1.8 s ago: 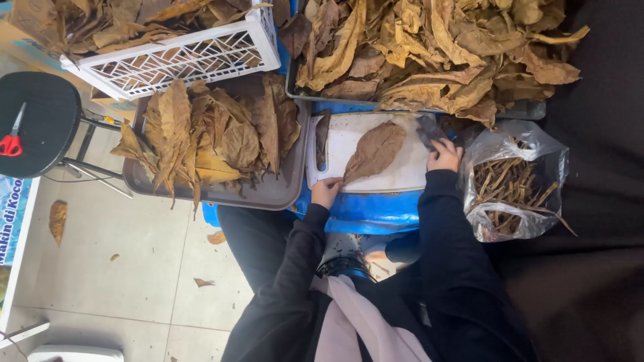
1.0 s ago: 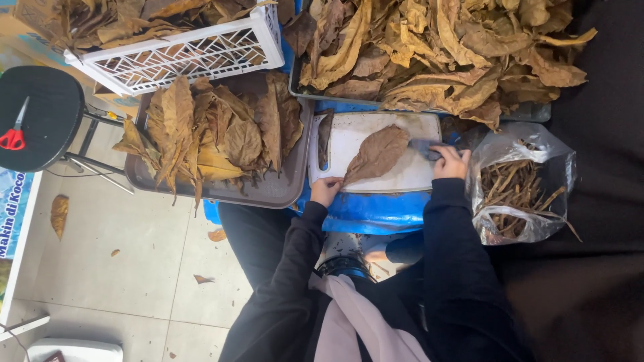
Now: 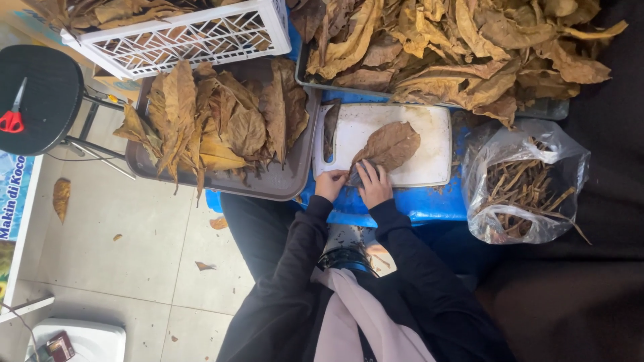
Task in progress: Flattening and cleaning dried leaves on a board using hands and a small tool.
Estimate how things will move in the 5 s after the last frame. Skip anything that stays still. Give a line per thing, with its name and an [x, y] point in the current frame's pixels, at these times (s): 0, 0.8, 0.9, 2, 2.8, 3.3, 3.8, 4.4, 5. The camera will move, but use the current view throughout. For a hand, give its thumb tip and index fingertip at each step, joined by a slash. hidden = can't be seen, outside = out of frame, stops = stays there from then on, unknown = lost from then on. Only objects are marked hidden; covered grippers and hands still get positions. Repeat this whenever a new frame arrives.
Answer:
brown dried leaf: [388, 147] [387, 145] [388, 147] [382, 145] [382, 140] [379, 140] [384, 136] [377, 136] [364, 140]
small blue-gray cloth: [357, 176] [370, 172] [362, 175] [388, 161] [375, 166] [424, 128] [356, 169] [349, 167] [356, 145]
left hand: [346, 176]/[349, 172] [346, 179]/[349, 174] [345, 178]/[348, 174] [345, 178]/[348, 173] [346, 177]/[348, 172] [348, 176]/[348, 173] [365, 173]/[352, 151] [371, 168]/[361, 163] [354, 153]/[355, 135]
right hand: [360, 185]/[355, 163] [377, 174]/[362, 162] [370, 177]/[359, 165] [394, 165]/[386, 146] [378, 170]/[372, 150] [422, 126]/[434, 115] [373, 173]/[372, 160] [365, 173]/[368, 175] [383, 173]/[384, 172]

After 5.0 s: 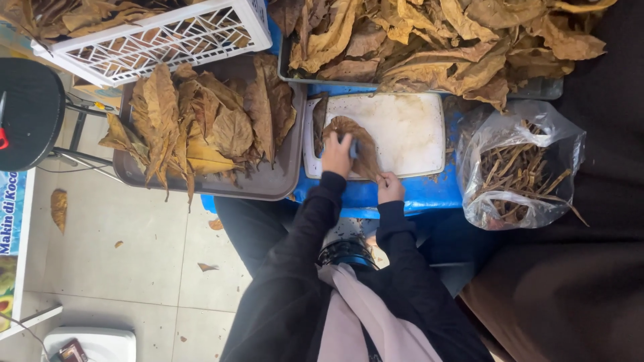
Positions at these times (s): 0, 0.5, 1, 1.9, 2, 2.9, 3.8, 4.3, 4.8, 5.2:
brown dried leaf: [358, 144] [359, 138] [363, 138] [366, 143] [368, 142] [370, 140] [371, 140] [373, 154] [368, 151] [365, 148]
small blue-gray cloth: [350, 149] [388, 171] [326, 127] [335, 131] [336, 132] [358, 146] [354, 141] [395, 184] [347, 146] [326, 146]
left hand: [349, 157]/[349, 139] [382, 180]/[384, 162] [328, 134]/[323, 119] [333, 137]/[330, 124] [331, 137]/[330, 123] [358, 155]/[354, 135] [354, 150]/[349, 133] [387, 190]/[396, 170] [350, 155]/[344, 140] [333, 154]/[325, 141]
right hand: [379, 177]/[380, 175] [396, 168]/[393, 162] [390, 164]/[393, 163] [393, 169]/[394, 166] [392, 169]/[394, 167] [396, 172]/[394, 168] [398, 172]/[394, 164] [400, 175]/[393, 164] [393, 177]/[395, 174] [401, 172]/[402, 169]

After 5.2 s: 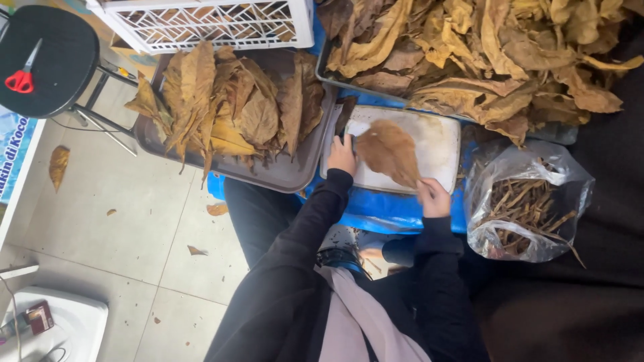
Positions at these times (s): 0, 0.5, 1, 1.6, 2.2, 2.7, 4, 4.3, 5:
brown dried leaf: [388, 153] [268, 104] [270, 98] stops
small blue-gray cloth: [348, 144] [357, 150] [355, 143] [412, 157] [420, 157] [424, 159] [426, 163] [423, 163] [433, 168]
yellow-orange dried leaf: hidden hidden hidden hidden hidden hidden hidden outside [379, 174]
left hand: [354, 153]/[349, 139] [363, 154]/[354, 137] [392, 153]/[373, 143] [431, 104]/[425, 110] outside outside unknown
right hand: [419, 183]/[420, 179] [282, 149]/[279, 128] [354, 152]/[360, 132] [408, 161]/[419, 146] [415, 167]/[428, 150] [418, 167]/[432, 150] [418, 166]/[432, 152] [415, 166]/[429, 152] [426, 160]/[442, 152]

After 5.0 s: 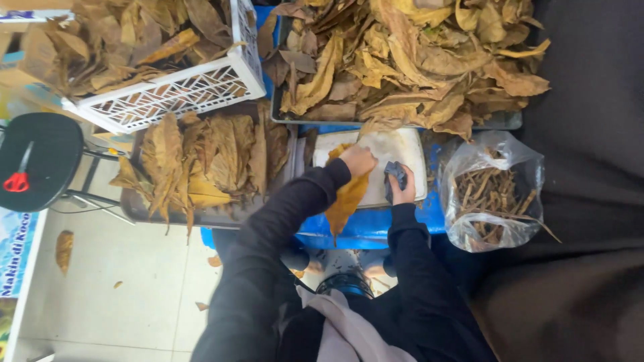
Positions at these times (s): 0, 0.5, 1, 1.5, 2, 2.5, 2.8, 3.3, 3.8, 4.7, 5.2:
small blue-gray cloth: [395, 175] [397, 176] [369, 190] [328, 205] [396, 149] [363, 183] [394, 146] [336, 202] [385, 157] [333, 190] [397, 150]
yellow-orange dried leaf: [347, 191] [364, 175] [358, 175] [361, 170] [361, 181] [358, 178] [361, 175] [363, 172] [355, 172] [362, 162] [361, 170]
left hand: [369, 159]/[366, 165] [355, 180]/[350, 165] [333, 213]/[331, 216] [324, 210]/[328, 209] [324, 210]/[326, 214] [321, 212]/[325, 210] [322, 210]/[325, 211] [322, 209]/[325, 210] [323, 206]/[325, 218] [320, 202]/[319, 201] [322, 200]/[320, 201]
right hand: [387, 169]/[400, 159] [393, 168]/[404, 160] [363, 192]/[371, 177] [334, 203]/[327, 197] [396, 151]/[394, 141] [368, 180]/[357, 174] [400, 146]/[396, 139] [343, 198]/[329, 193] [384, 155]/[381, 145] [339, 182]/[335, 179] [403, 153]/[398, 143]

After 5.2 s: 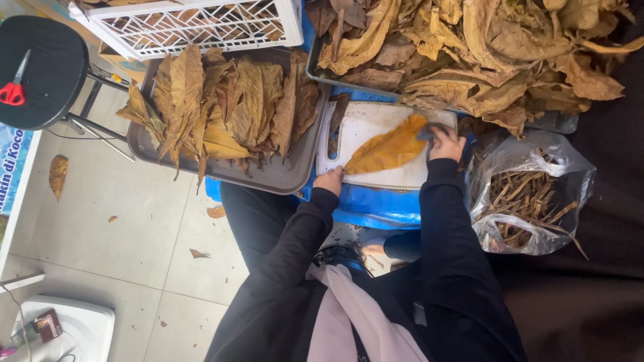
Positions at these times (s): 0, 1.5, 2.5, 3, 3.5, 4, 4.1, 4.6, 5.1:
small blue-gray cloth: [431, 133] [372, 164] [412, 153] [351, 173] [447, 137] [394, 156] [416, 142] [351, 173] [439, 143]
left hand: [341, 172]/[339, 173] [342, 171]/[338, 176] [341, 171]/[338, 175] [339, 170]/[338, 174] [342, 171]/[339, 177] [342, 172]/[337, 179] [342, 171]/[337, 179] [341, 170]/[337, 177] [349, 183]/[349, 187]
right hand: [437, 137]/[433, 126] [379, 170]/[368, 159] [420, 163]/[411, 146] [359, 177]/[346, 167] [449, 142]/[443, 129] [399, 164]/[388, 148] [420, 156]/[412, 139] [363, 180]/[348, 171] [443, 144]/[441, 131]

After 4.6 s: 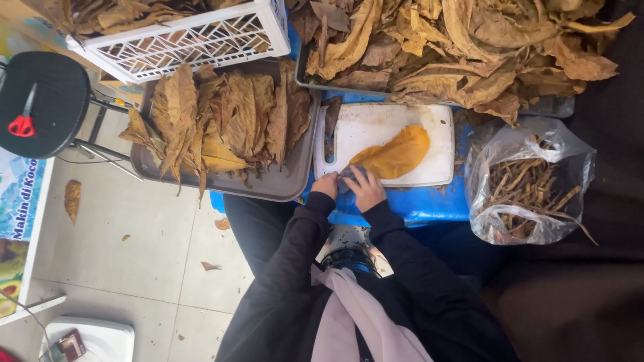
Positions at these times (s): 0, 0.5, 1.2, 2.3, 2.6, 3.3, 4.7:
small blue-gray cloth: [348, 177] [433, 140] [331, 172] [349, 118] [361, 148] [335, 133] [398, 165]
yellow-orange dried leaf: [394, 154] [387, 149] [393, 139] [381, 139] [392, 138] [364, 149] [366, 145]
left hand: [338, 175]/[335, 182] [348, 187]/[348, 190] [331, 178]/[324, 167] [352, 131]/[344, 119] [366, 153]/[355, 142] [339, 145]/[329, 134] [394, 171]/[392, 158]
right hand: [361, 183]/[345, 175] [437, 141]/[434, 128] [365, 176]/[385, 180] [393, 184]/[392, 184] [397, 176]/[402, 177] [396, 174]/[398, 177] [410, 177]/[407, 179]

